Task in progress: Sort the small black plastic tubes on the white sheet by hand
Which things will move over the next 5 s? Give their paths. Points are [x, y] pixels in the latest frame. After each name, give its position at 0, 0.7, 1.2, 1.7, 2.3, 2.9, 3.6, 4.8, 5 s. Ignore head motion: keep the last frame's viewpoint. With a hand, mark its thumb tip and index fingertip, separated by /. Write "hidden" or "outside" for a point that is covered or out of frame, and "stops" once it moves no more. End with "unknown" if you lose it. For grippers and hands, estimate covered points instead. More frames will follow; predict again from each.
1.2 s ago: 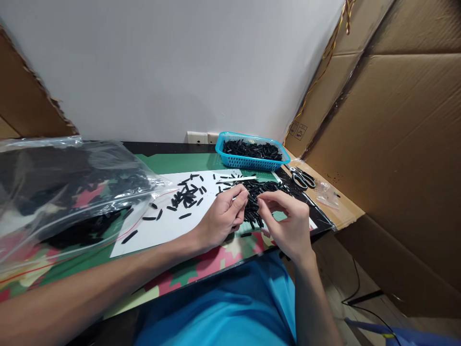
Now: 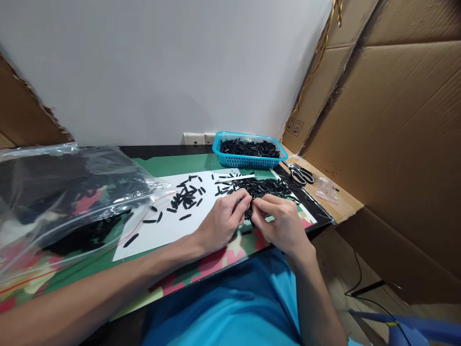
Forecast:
left hand: [253, 198]/[247, 214] [248, 189]/[244, 207] [247, 191]/[243, 209] [248, 192]/[242, 208] [254, 204]/[253, 216] [256, 204]/[253, 216] [260, 209]/[262, 220] [255, 202]/[251, 216] [254, 202]/[250, 217]
right hand: [254, 206]/[256, 221] [255, 198]/[249, 201] [255, 198]/[251, 204] [255, 198]/[251, 206] [256, 201]/[256, 210] [258, 202]/[258, 212] [257, 205]/[257, 215] stops

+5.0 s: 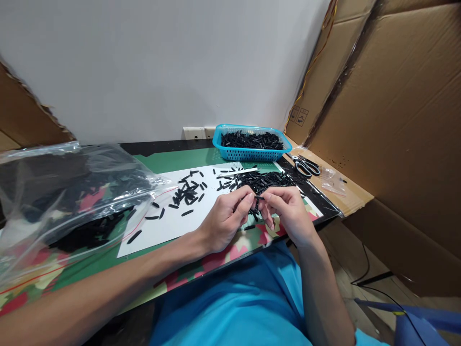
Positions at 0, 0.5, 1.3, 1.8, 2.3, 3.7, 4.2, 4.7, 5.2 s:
left hand: [255, 196]/[252, 212] [256, 196]/[251, 215] [256, 198]/[249, 215] [256, 194]/[244, 214] [240, 183]/[241, 199] [253, 190]/[247, 202] [253, 188]/[246, 200] [260, 217]/[253, 223] [256, 197]/[249, 207]
right hand: [261, 194]/[260, 211] [258, 191]/[261, 213] [253, 203]/[256, 214] [258, 194]/[261, 208] [252, 125]/[258, 146] [257, 188]/[256, 189] [255, 189]/[255, 191] [250, 170]/[239, 174] [243, 160]/[241, 166]

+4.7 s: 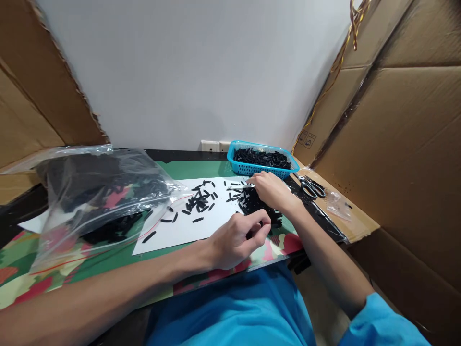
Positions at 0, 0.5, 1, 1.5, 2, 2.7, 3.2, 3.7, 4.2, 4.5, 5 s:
long white stick tool: [245, 186] [251, 179] [329, 211] [317, 205] [316, 212] [310, 210] [309, 210] [309, 211] [304, 217] [303, 220] [284, 236]
small black plastic tube: hidden hidden hidden hidden [265, 203] [263, 200] [263, 200] [262, 201] [261, 202] [260, 202] [258, 196]
left hand: [269, 229]/[262, 235] [267, 209]/[259, 218] [264, 205]/[256, 212] [267, 208]/[261, 215] [267, 206]/[262, 213] [266, 201]/[262, 206] [264, 200]/[261, 207] [265, 200]/[260, 208] [263, 200]/[258, 209] [263, 200]/[257, 210] [262, 196]/[256, 205]
right hand: [260, 184]/[249, 187] [254, 174]/[252, 179] [330, 195]/[322, 206] [310, 189]/[293, 197] [279, 207]/[281, 207] [277, 205]/[278, 204] [275, 205]/[277, 204] [273, 206]/[275, 204] [270, 209]/[271, 208] [267, 208]/[273, 215] [265, 209]/[263, 212]

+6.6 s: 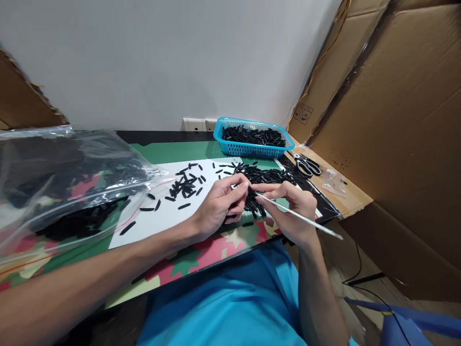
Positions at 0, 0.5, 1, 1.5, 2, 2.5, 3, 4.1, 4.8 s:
long white stick tool: [297, 215] [277, 225] [315, 198] [302, 204] [301, 203] [300, 205] [304, 205] [285, 216] [303, 206]
left hand: [254, 182]/[245, 195] [252, 181]/[242, 191] [254, 183]/[250, 190] [251, 182]/[250, 189] [250, 181]/[248, 188] [250, 182]/[248, 189] [251, 186]/[250, 193] [255, 183]/[248, 193] [250, 180]/[248, 184]
right hand: [258, 199]/[269, 206] [257, 192]/[258, 206] [271, 184]/[282, 191] [261, 190]/[267, 194] [260, 191]/[263, 193] [258, 192]/[264, 195] [261, 193]/[266, 199] [267, 185]/[266, 197] [262, 190]/[264, 191]

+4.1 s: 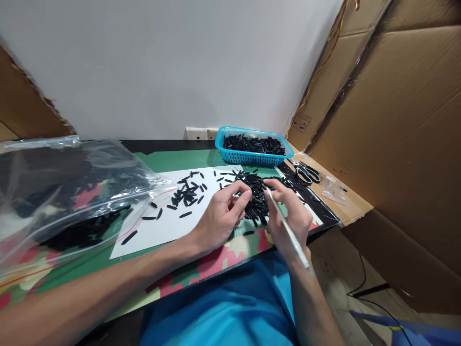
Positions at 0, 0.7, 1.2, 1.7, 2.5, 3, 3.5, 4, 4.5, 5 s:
long white stick tool: [287, 226] [303, 216] [285, 209] [253, 212] [249, 218] stops
small black plastic tube: hidden hidden hidden hidden hidden hidden hidden [258, 193] [252, 197] [249, 195]
left hand: [256, 192]/[250, 202] [251, 189]/[249, 193] [252, 189]/[250, 193] [252, 190]/[253, 195] [238, 179]/[243, 193] [230, 173]/[235, 182] [231, 176]/[229, 178] [251, 189]/[248, 206] [251, 189]/[246, 209] [240, 178]/[235, 203]
right hand: [269, 194]/[267, 206] [263, 200]/[265, 200] [278, 192]/[272, 187] [266, 192]/[261, 183] [251, 150]/[248, 142] [233, 211]/[232, 217] [236, 208]/[230, 212] [261, 190]/[258, 197] [255, 197]/[252, 197] [260, 197]/[255, 192]

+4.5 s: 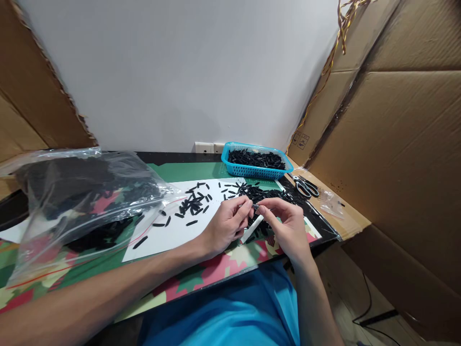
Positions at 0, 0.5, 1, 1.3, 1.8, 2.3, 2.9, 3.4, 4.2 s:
left hand: [255, 199]/[250, 218] [246, 189]/[240, 213] [251, 194]/[243, 218] [245, 191]/[244, 215] [235, 187]/[236, 198] [236, 186]/[233, 197] [250, 196]/[245, 216] [252, 197]/[245, 211] [240, 189]/[243, 204]
right hand: [258, 207]/[256, 207] [262, 207]/[259, 203] [256, 208]/[252, 205] [263, 195]/[260, 196] [245, 184]/[245, 194] [230, 221]/[229, 225] [258, 203]/[257, 209] [255, 204]/[252, 209] [255, 189]/[252, 194]

